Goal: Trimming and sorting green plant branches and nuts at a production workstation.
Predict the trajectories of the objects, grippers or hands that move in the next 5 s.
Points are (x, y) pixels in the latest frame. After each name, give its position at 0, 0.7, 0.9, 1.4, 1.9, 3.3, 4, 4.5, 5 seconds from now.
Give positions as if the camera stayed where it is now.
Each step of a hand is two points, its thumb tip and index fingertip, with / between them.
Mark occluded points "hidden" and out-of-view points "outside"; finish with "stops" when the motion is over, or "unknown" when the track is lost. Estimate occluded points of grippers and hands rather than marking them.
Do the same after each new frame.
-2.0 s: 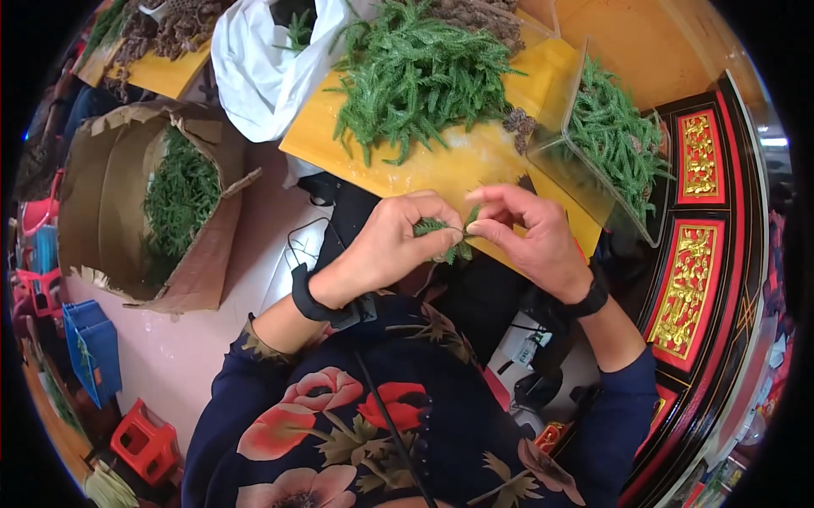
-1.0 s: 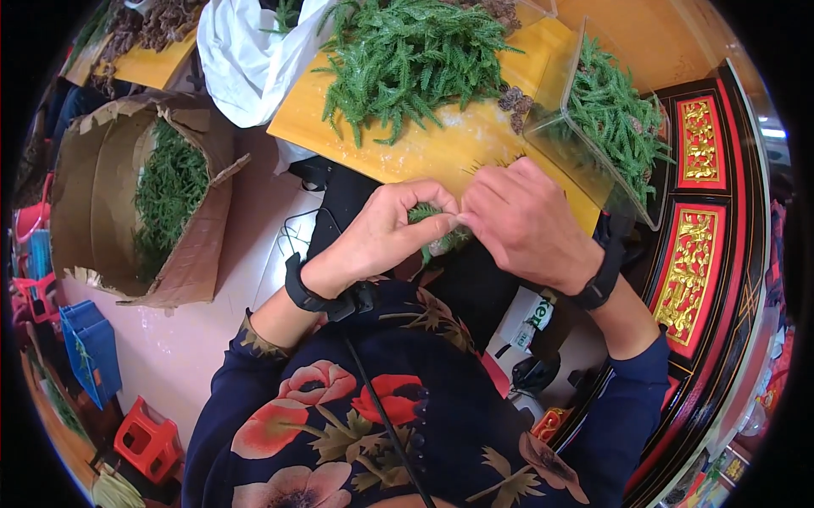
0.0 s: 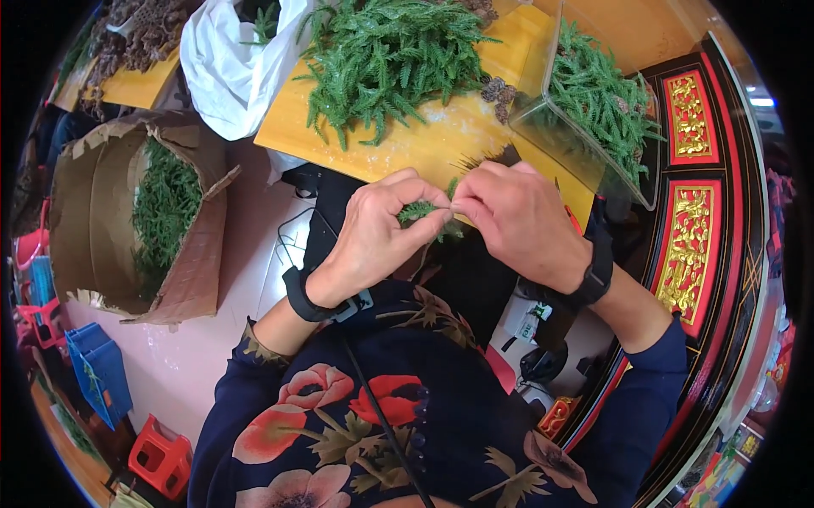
green sprig with pine cone: (432, 220) (430, 256) (425, 257) (425, 215) (447, 243) (433, 248) (426, 213) (416, 199) (424, 207)
red-handled pliers: hidden hidden (565, 202) (565, 202) (557, 219) (504, 234) (486, 209) (490, 215) (490, 204)
left hand: (439, 210)/(434, 206) (435, 224)/(442, 226) (435, 231)/(438, 232) (425, 200)/(426, 201) (438, 209)/(441, 211) (421, 209)/(434, 201) (430, 197)/(436, 189) (423, 189)/(425, 186) (424, 187)/(425, 174)
right hand: (466, 215)/(466, 203) (474, 238)/(457, 226) (467, 239)/(455, 224) (542, 222)/(573, 200) (552, 242)/(566, 227) (497, 239)/(499, 208) (475, 230)/(481, 214) (475, 233)/(484, 223) (485, 220)/(492, 209)

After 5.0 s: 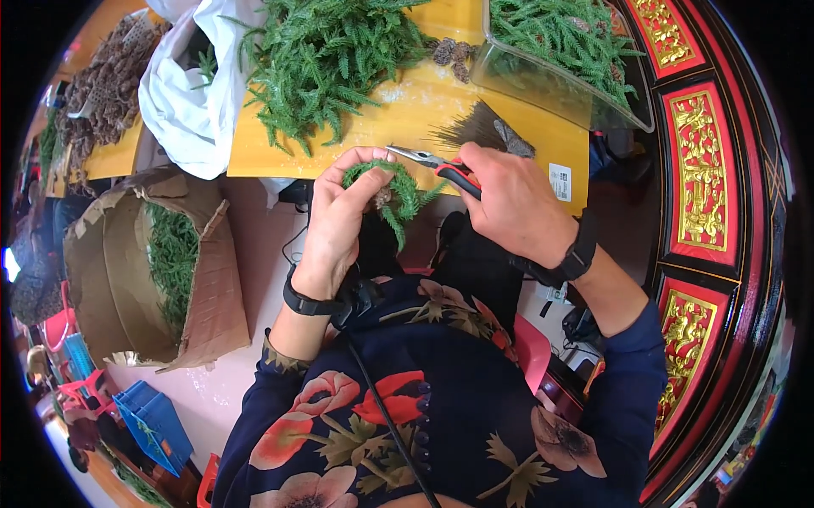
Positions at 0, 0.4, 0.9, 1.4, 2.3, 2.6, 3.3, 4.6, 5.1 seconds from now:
green sprig with pine cone: (396, 190) (392, 192) (380, 170) (394, 180) (399, 188) (398, 188) (381, 183) (380, 176) (388, 186)
red-handled pliers: (441, 166) (414, 150) (439, 163) (440, 175) stops
left hand: (388, 170)/(387, 157) (380, 162)/(379, 156) (381, 159)/(380, 143) (386, 170)/(387, 151) (390, 171)/(393, 159) (390, 173)/(391, 161) (370, 162)/(373, 152) (370, 163)/(380, 146) (376, 170)/(384, 150)
right hand: (465, 186)/(470, 172) (458, 143)/(455, 127) (460, 190)/(456, 162) (459, 199)/(451, 165) (460, 208)/(459, 177) (466, 211)/(466, 187) (473, 202)/(466, 159) (447, 211)/(454, 181) (448, 212)/(451, 175)

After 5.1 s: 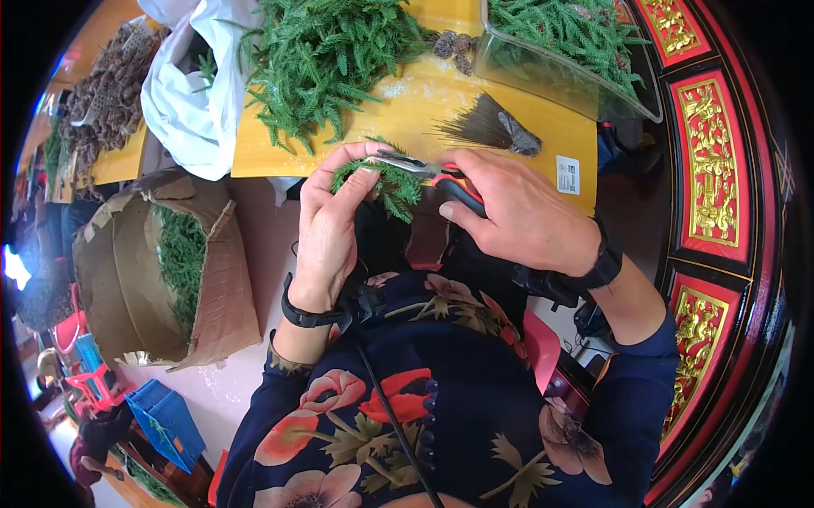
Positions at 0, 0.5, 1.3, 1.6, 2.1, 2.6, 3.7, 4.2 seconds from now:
green sprig with pine cone: (389, 183) (393, 186) (391, 187) (394, 185) (404, 191) (404, 194) (412, 199) (401, 206)
red-handled pliers: (438, 173) (438, 176) (435, 185) (436, 183) (442, 181) (448, 183) (451, 179) (443, 195)
left hand: (376, 166)/(384, 146) (375, 170)/(383, 152) (373, 170)/(386, 156) (377, 167)/(388, 151) (395, 175)/(395, 155) (396, 178)/(394, 155) (392, 180)/(398, 164) (398, 193)/(396, 180)
right hand: (452, 208)/(454, 169) (461, 214)/(464, 178) (460, 216)/(464, 187) (463, 213)/(473, 192) (457, 206)/(474, 186) (463, 211)/(473, 185) (468, 206)/(471, 184) (459, 216)/(469, 200)

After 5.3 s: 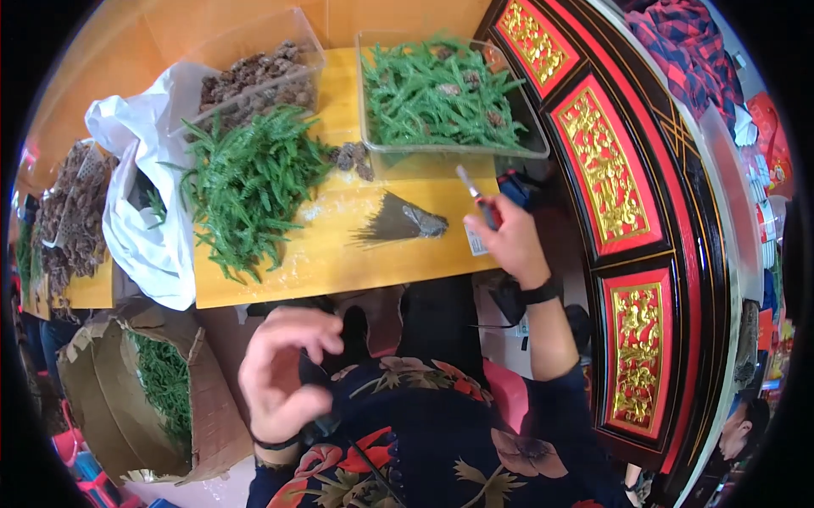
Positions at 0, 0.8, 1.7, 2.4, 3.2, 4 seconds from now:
red-handled pliers: (481, 202) (463, 205) (470, 214) stops
left hand: (333, 391)/(310, 322) outside/(347, 476) (285, 445)/(279, 435) outside outside outside
right hand: (469, 222)/(482, 209) (453, 220)/(473, 195) (442, 277)/(453, 284) (437, 289)/(456, 298) (427, 295)/(448, 303) (429, 289)/(453, 297)

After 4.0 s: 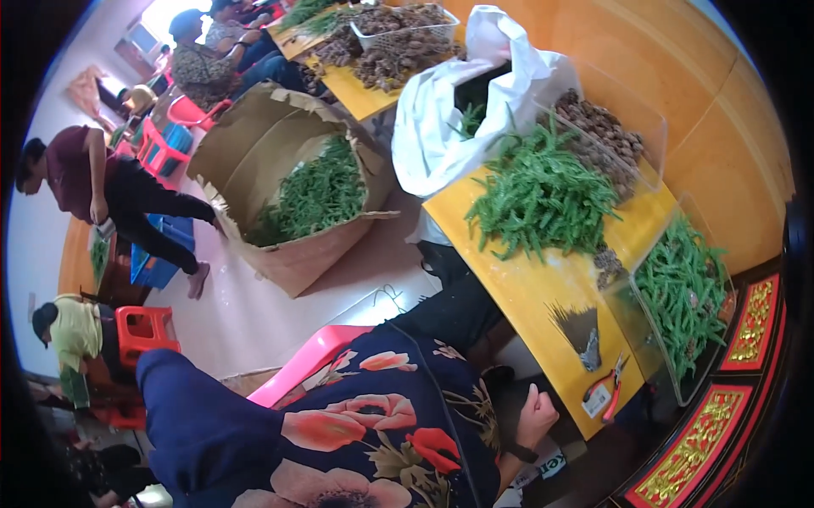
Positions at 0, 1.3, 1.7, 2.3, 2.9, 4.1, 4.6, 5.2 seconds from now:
small brown pine cone: hidden hidden hidden hidden hidden (578, 268) (545, 285) (533, 282)
thin brown wire: hidden hidden hidden hidden hidden (579, 334) (548, 306) (542, 296)
left hand: (345, 502)/outside (373, 420)/(405, 407) (396, 418)/(437, 400) outside (326, 352)/(319, 342) (574, 271)/(587, 261) (539, 284)/(553, 264) (525, 284)/(538, 265)
right hand: (535, 386)/(536, 408) (538, 382)/(538, 403) (537, 383)/(538, 399) (545, 384)/(544, 403) (567, 329)/(570, 331) (585, 336)/(589, 334) (552, 323)/(559, 321) (541, 305)/(548, 303)

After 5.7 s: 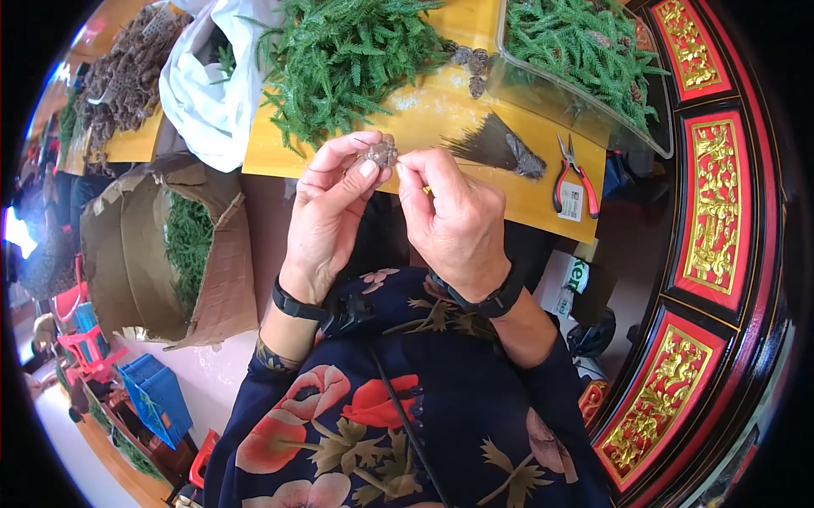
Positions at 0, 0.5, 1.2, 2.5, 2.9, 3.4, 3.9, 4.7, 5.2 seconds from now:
small brown pine cone: (382, 155) (380, 168) (385, 178) (386, 222) (387, 208) (387, 218) (389, 230) (385, 239) (391, 229)
thin brown wire: (401, 161) (396, 167) (401, 186) (399, 224) (404, 211) (402, 216) (404, 225) (411, 222) (417, 210)
left hand: (363, 164)/(366, 131) (356, 163)/(370, 147) (356, 178)/(373, 166) (369, 229)/(373, 216) (366, 216)/(366, 204) (365, 224)/(371, 212) (380, 222)/(387, 222) (367, 211)/(381, 220) (378, 206)/(385, 211)
right hand: (408, 171)/(412, 166) (411, 175)/(414, 171) (415, 186)/(418, 183) (412, 220)/(413, 218) (421, 210)/(418, 210) (419, 213)/(417, 213) (421, 221)/(422, 219) (433, 219)/(428, 203) (436, 214)/(430, 205)

